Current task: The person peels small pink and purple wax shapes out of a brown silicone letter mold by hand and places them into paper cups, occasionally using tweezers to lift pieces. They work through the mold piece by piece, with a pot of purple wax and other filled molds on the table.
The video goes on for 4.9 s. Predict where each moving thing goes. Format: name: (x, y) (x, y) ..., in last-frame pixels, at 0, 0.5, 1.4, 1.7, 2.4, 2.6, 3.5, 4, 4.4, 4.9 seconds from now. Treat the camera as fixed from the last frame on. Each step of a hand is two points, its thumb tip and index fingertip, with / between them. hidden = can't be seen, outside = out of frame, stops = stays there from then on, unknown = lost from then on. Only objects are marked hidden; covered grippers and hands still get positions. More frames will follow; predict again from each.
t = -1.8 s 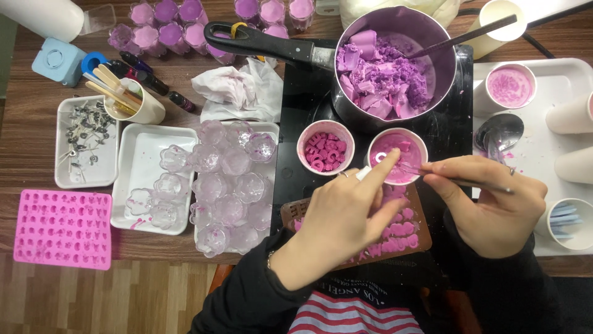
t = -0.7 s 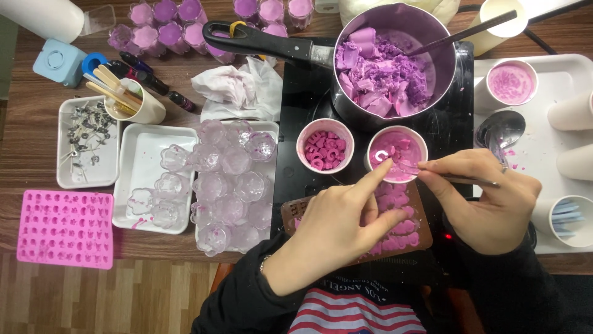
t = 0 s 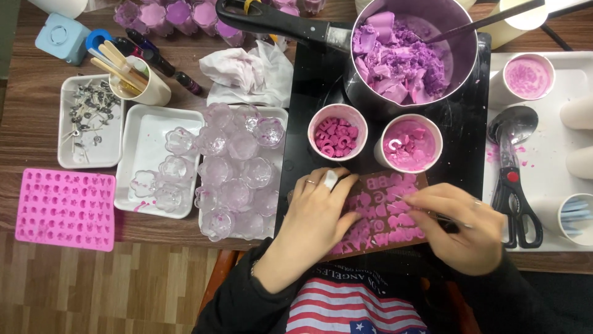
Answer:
metal tweezers: (437, 215) (426, 208) (404, 216) (404, 217) (401, 215) (400, 215) (411, 215) (430, 206) (433, 209) (450, 196)
small pink wax piece: hidden hidden (374, 196) (375, 196) (376, 192) (378, 192) (385, 190) (391, 193) (395, 202) (406, 192)
left hand: (357, 216)/(354, 175) (367, 197)/(361, 181) (365, 195)/(358, 174) (367, 195)/(357, 176) (368, 194)/(359, 178) (369, 193)/(360, 180) (367, 191)/(359, 182) (368, 194)/(369, 181) (389, 214)/(392, 194) (379, 205)/(393, 176)
right hand: (408, 209)/(413, 194) (403, 203)/(403, 191) (380, 211)/(381, 187) (379, 212)/(382, 189) (382, 203)/(385, 188) (382, 202)/(385, 187) (392, 197)/(393, 186) (402, 198)/(400, 191) (401, 208)/(397, 204) (415, 200)/(411, 192)

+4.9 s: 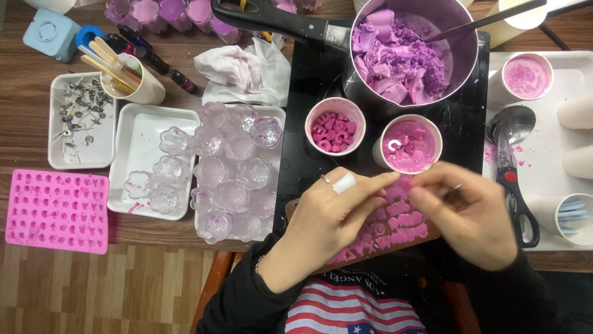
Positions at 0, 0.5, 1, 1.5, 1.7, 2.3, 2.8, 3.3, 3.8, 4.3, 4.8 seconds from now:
metal tweezers: (451, 192) (458, 164) (440, 207) (439, 161) (429, 151) (445, 155) (440, 151) (453, 148) (457, 157) (422, 163) (419, 177)
paper cup of dark pink wax letters: (335, 126) (335, 126) (335, 126) (335, 126) (335, 126) (336, 125) (348, 149) stops
small pink wax piece: (406, 188) (420, 158) hidden hidden hidden hidden hidden hidden hidden hidden hidden
left hand: (380, 202)/(394, 173) (354, 198)/(367, 190) (369, 197)/(369, 167) (369, 197)/(371, 168) (369, 197)/(370, 169) (340, 160)/(335, 149) (346, 182)/(339, 174) (381, 179)/(379, 150) (400, 180)/(413, 138) (362, 176)/(355, 140) (342, 189)/(336, 164)
right hand: (415, 196)/(411, 188) (428, 162)/(430, 153) (404, 203)/(406, 194) (408, 160)/(414, 144) (401, 161)/(410, 144) (424, 152)/(424, 140) (418, 153)/(423, 137) (421, 147)/(429, 138) (424, 148)/(434, 133) (383, 155)/(379, 133) (378, 162)/(375, 134)

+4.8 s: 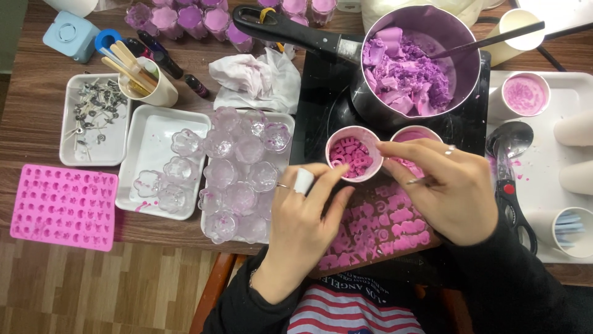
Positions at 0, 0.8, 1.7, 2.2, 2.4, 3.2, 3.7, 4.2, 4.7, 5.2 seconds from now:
metal tweezers: (421, 180) (424, 218) (415, 220) (414, 220) (414, 218) (412, 221) (413, 225) stops
paper cup of dark pink wax letters: (354, 154) (353, 134) stops
left hand: (348, 191)/(344, 166) (367, 212)/(377, 177) (377, 208)/(375, 180) (376, 210)/(373, 184) stops
right hand: (383, 166)/(381, 140) (400, 210)/(399, 188) (392, 210)/(388, 188) (389, 215)/(388, 192) (389, 216)/(388, 194) (386, 213)/(390, 192) (387, 213)/(394, 193) (384, 213)/(391, 194) stops

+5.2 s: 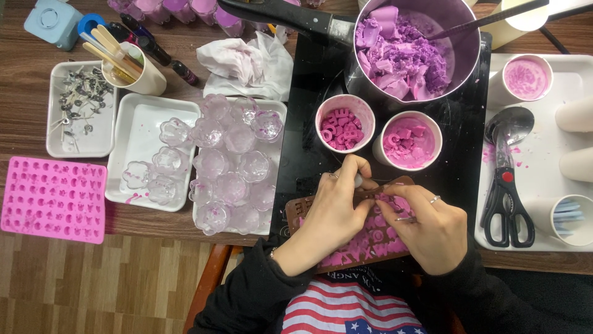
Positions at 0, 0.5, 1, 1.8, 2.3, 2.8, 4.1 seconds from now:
metal tweezers: (407, 219) (404, 215) (409, 214) (443, 255) (447, 249) (434, 198) (450, 196)
small pink wax piece: hidden (380, 196) (381, 200) (403, 215) (391, 218) (378, 201) hidden
left hand: (371, 201)/(366, 175) (370, 200)/(366, 173) (368, 198)/(366, 174) (390, 236)/(392, 199) (384, 232)/(379, 212) (379, 213)/(371, 198) (378, 209)/(381, 175)
right hand: (380, 206)/(389, 190) (380, 203)/(390, 194) (385, 209)/(390, 197) (403, 227)/(404, 218) (397, 222)/(406, 213) (389, 206)/(385, 199) (422, 197)/(428, 172)

